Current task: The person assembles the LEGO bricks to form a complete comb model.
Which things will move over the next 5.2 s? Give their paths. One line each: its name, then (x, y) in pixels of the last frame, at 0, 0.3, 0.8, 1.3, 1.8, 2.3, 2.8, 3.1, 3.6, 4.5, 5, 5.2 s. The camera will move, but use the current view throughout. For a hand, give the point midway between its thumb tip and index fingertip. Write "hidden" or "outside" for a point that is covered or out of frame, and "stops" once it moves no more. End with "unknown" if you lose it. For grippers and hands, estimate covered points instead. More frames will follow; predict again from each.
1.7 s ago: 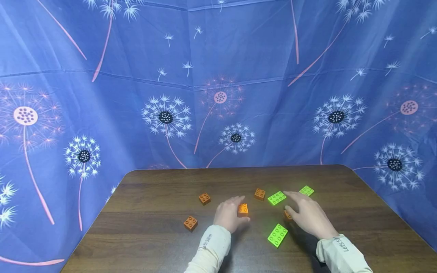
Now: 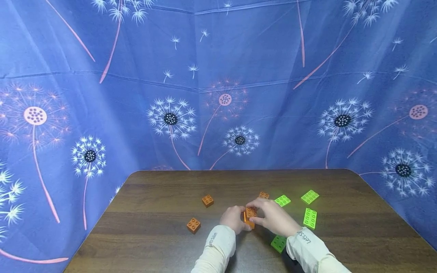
lime green rectangular plate: (279, 243) (279, 243) (279, 243) (279, 243) (278, 240) (265, 220) (256, 210) stops
right hand: (253, 215) (251, 216) (251, 218) (277, 229) (279, 244) (267, 221) (256, 210) (255, 212) (254, 213) stops

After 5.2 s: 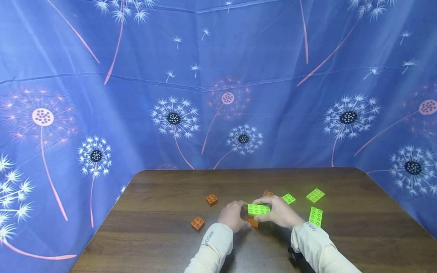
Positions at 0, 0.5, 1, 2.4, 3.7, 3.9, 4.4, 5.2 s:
orange square brick: (197, 223) (200, 223) (202, 222) (255, 205) stops
left hand: (252, 218) (217, 209) (206, 227) (263, 208) (264, 212) stops
right hand: (258, 215) (259, 215) (259, 215) (260, 216) (260, 217) (263, 214) (296, 205) (321, 223)

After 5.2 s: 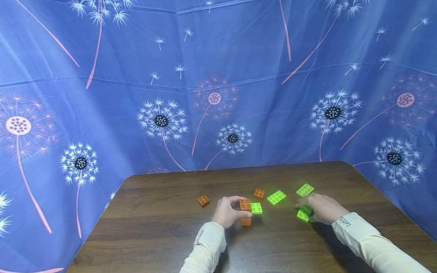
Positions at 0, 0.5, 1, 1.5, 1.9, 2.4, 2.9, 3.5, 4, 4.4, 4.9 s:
lime green rectangular plate: (305, 213) (298, 212) (272, 200) (252, 201) stops
orange square brick: (259, 193) (259, 193) (259, 193) (259, 193) (259, 193) (259, 193) (259, 193) (259, 193) (259, 193) (259, 185) (249, 192)
right hand: (310, 217) (301, 216) (273, 202) (252, 204) (249, 206) (250, 208) (258, 208) (265, 195) (265, 197) (262, 187) (250, 194)

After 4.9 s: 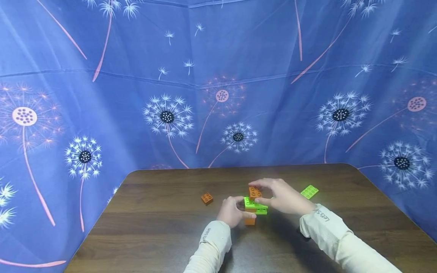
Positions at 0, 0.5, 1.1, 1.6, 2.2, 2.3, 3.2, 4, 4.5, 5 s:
orange square brick: (255, 192) (251, 197) (251, 198) (252, 199) (252, 203) stops
lime green rectangular plate: (278, 200) (278, 200) (278, 200) (278, 200) (278, 200) (278, 200) (278, 201) (270, 190) (258, 195) (257, 196)
right hand: (257, 193) (254, 200) (254, 203) (253, 204) (265, 200) (272, 199) (281, 205) (270, 191) (256, 198) (256, 200)

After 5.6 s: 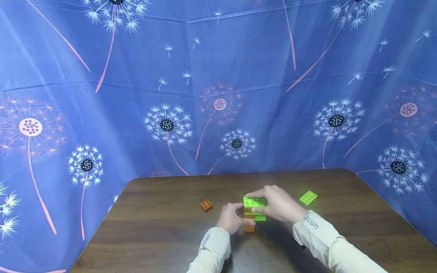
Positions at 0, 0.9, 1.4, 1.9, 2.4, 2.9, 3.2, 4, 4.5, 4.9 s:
orange square brick: (206, 206) (206, 206) (208, 205) (221, 194) (247, 197) stops
left hand: (257, 217) (236, 214) (212, 210) (227, 196) (255, 200) (255, 202) (254, 205) (259, 201) stops
right hand: (253, 205) (254, 206) (253, 207) (253, 207) (253, 207) (253, 208) (254, 210) (254, 209) (269, 209) (302, 199)

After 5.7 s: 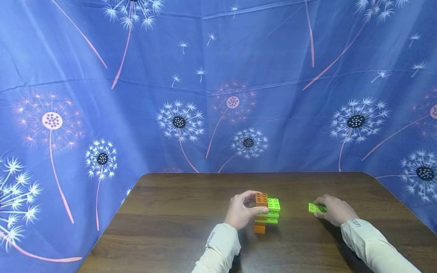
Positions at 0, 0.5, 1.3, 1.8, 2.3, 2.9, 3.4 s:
orange square brick: (259, 230) (259, 230) (259, 230) (259, 230) (260, 224) (260, 216) (260, 216)
orange square brick: (259, 224) (259, 224) (259, 224) (259, 224) (260, 220) (260, 211) (260, 211)
lime green rectangular plate: (269, 221) (269, 221) (269, 221) (269, 221) (269, 216) (268, 207) (269, 206)
orange square brick: (260, 218) (260, 218) (260, 218) (260, 218) (261, 214) (260, 205) hidden
lime green rectangular plate: (270, 214) (270, 214) (270, 214) (270, 214) (270, 209) (270, 201) (270, 202)
lime green rectangular plate: (318, 208) (298, 192) (269, 193) (266, 193) (266, 190) (267, 184) (267, 184)
left hand: (271, 205) (270, 205) (270, 204) (271, 204) (270, 201) (268, 193) (267, 191)
right hand: (321, 211) (298, 193) (265, 196) (264, 198) (264, 196) (264, 188) (264, 186)

